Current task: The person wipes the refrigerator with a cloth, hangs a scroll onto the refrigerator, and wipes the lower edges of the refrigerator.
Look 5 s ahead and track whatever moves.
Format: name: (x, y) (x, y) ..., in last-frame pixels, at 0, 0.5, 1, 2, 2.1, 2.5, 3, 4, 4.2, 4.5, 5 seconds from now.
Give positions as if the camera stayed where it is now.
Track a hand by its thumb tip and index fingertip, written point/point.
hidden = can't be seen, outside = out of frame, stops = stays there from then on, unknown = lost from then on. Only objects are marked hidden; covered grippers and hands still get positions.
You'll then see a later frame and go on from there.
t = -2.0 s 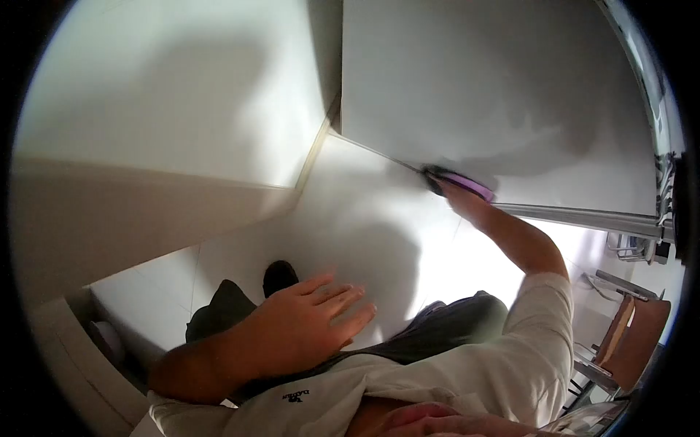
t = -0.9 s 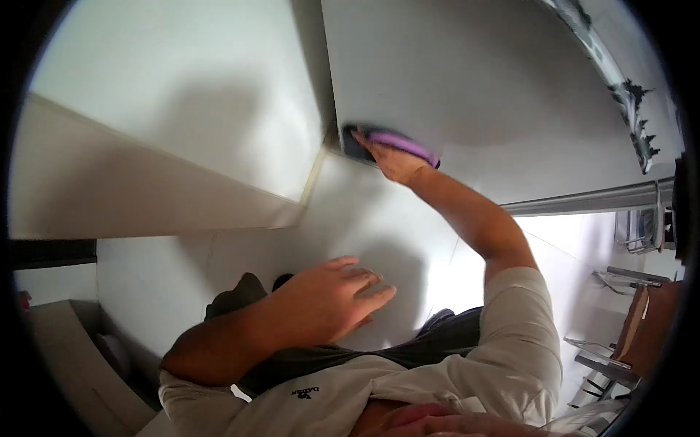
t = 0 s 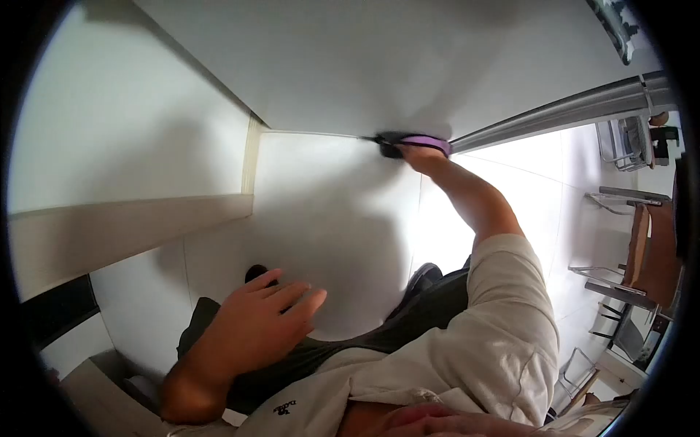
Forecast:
dark gray and purple cloth: (413, 143) (479, 107) (443, 135) (509, 98) (487, 101) (433, 156) (420, 205) (362, 219) (374, 227) (492, 135) (438, 141)
left hand: (309, 330)/(320, 296) (324, 303)/(338, 271) (325, 315)/(337, 285) (321, 309)/(329, 280) (320, 308)/(329, 278) (322, 310)/(325, 279) (359, 234)/(345, 174) (354, 213)/(343, 187) (368, 227)/(356, 194) (342, 230)/(333, 211) (332, 229)/(326, 219)
right hand: (406, 143)/(398, 131) (481, 122)/(455, 105) (443, 145)/(424, 132) (497, 109)/(500, 87) (474, 117)/(476, 96) (432, 167)/(417, 152) (449, 192)/(407, 181) (372, 209)/(372, 182) (386, 238)/(366, 198) (482, 159)/(508, 125) (450, 146)/(442, 128)

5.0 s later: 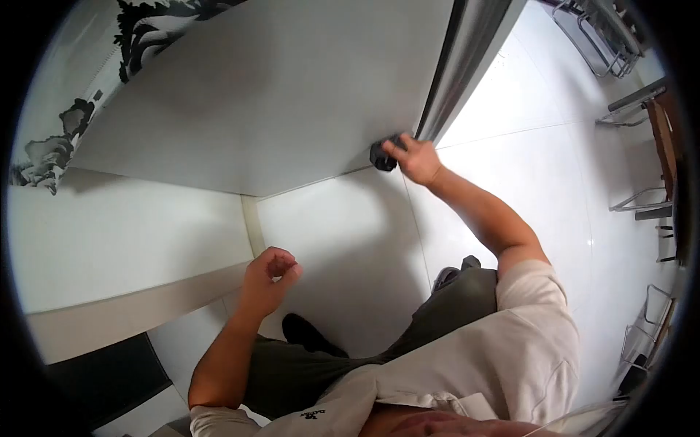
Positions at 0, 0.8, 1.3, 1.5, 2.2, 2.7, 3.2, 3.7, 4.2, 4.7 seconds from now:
dark gray and purple cloth: (387, 154) (340, 237) (322, 271) (330, 277) (318, 280) (313, 279) (320, 276) (335, 273) (337, 271) (333, 277)
left hand: (298, 270)/(292, 264) (347, 244)/(319, 197) (323, 272)/(310, 251) (330, 279)/(318, 259) (322, 284)/(309, 261) (317, 283)/(304, 260) (323, 280)/(310, 258) (338, 277)/(324, 256) (340, 276)/(327, 254) (336, 281)/(323, 258)
right hand: (401, 152)/(383, 140) (359, 246)/(329, 211) (378, 131)/(368, 144) (383, 126)/(375, 142) (385, 124)/(377, 137) (380, 122)/(372, 135) (380, 118)/(374, 130) (382, 112)/(376, 121) (379, 111)/(373, 118) (377, 113)/(370, 122)

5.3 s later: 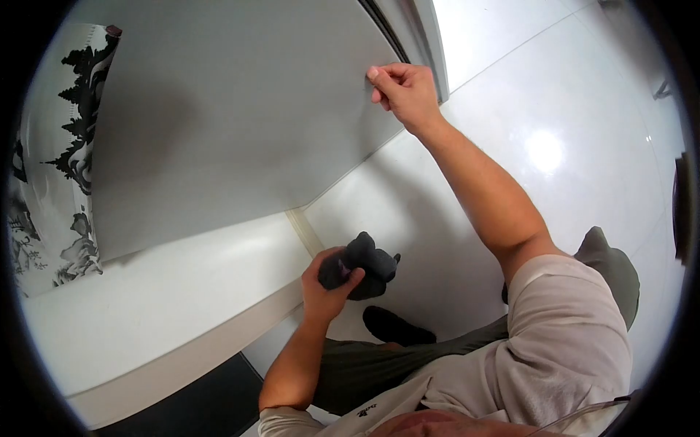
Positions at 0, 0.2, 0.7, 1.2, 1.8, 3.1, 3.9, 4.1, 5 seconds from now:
dark gray and purple cloth: (359, 267) (359, 265) (346, 272) (341, 273) (347, 269) (345, 264) (299, 250) (288, 138) (368, 120)
left hand: (361, 272)/(345, 253) (362, 270)/(347, 251) (346, 277)/(333, 256) (343, 277)/(329, 257) (350, 273)/(334, 253) (348, 269)/(333, 250) (275, 249)/(251, 240) (267, 249)/(254, 238) (282, 261)/(271, 246)
right hand: (369, 69)/(369, 83) (359, 65)/(360, 80) (409, 109)/(408, 119) (408, 102)/(408, 111) (409, 110)/(409, 119) (407, 113)/(408, 123) (289, 258)/(287, 237) (292, 153)/(273, 126) (364, 108)/(371, 94)

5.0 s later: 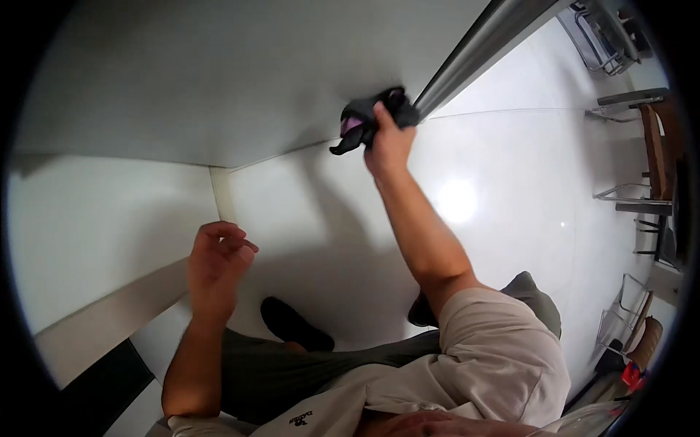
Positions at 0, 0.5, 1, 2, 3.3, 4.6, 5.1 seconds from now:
dark gray and purple cloth: (373, 118) (367, 131) (381, 124) (389, 124) (387, 137) (364, 144) (334, 153)
left hand: (245, 251)/(232, 228) (246, 253)/(237, 234) (246, 252)/(238, 237) (246, 263)/(241, 248) (239, 269)/(233, 258) (239, 264)/(237, 253) (234, 285)/(228, 276)
right hand: (378, 106)/(388, 96) (367, 117)/(376, 107) (379, 101)/(388, 104) (397, 101)/(398, 106) (398, 131)/(409, 128) (375, 138)/(379, 141) (342, 144)/(349, 146)

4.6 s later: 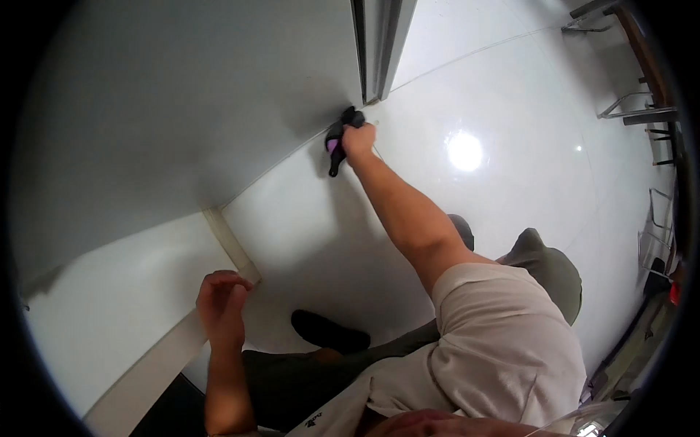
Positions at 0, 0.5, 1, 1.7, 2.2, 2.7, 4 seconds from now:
dark gray and purple cloth: (340, 135) (314, 154) (288, 171) (279, 175) (257, 226) (241, 209) (215, 214)
left hand: (241, 290)/(236, 282) (242, 309)/(234, 302) (236, 325)/(229, 320) (230, 335)/(222, 329) (230, 331)/(222, 325) (230, 328)/(223, 323) (242, 300)/(236, 295)
right hand: (348, 126)/(354, 127) (318, 143)/(326, 143) (286, 162)/(293, 162) (280, 166)/(284, 165) (249, 222)/(252, 219) (238, 203)/(243, 198) (209, 212)/(206, 201)

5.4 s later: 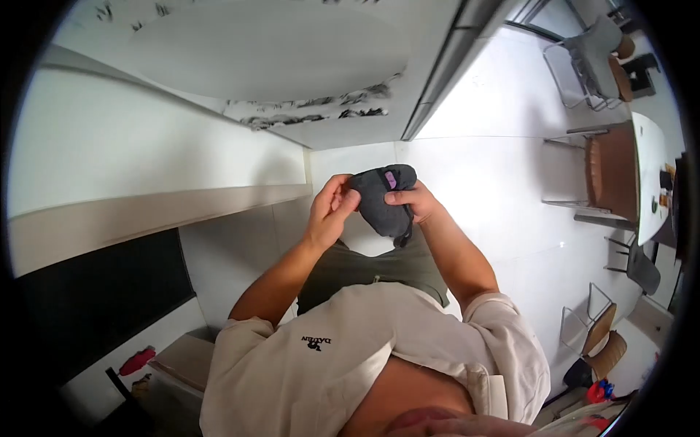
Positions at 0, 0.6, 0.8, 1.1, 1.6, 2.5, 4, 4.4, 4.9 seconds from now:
dark gray and purple cloth: (384, 199) (493, 324) (461, 360) (496, 357) (539, 272) hidden hidden (446, 185) (425, 171)
left hand: (350, 195)/(353, 182) (267, 293)/(265, 297) (281, 268)/(278, 276) (336, 226)/(333, 217) (547, 280)/(544, 274) (525, 296)/(520, 291) (512, 277)/(509, 267) (458, 181)/(452, 176) (446, 164)/(435, 161)
right hand: (385, 199)/(374, 177) (498, 317)/(502, 317) (466, 357)/(470, 356) (499, 353)/(501, 351) (518, 361)/(549, 337) outside (463, 409)/(459, 411) (448, 357)/(449, 355) (540, 314)/(537, 317)

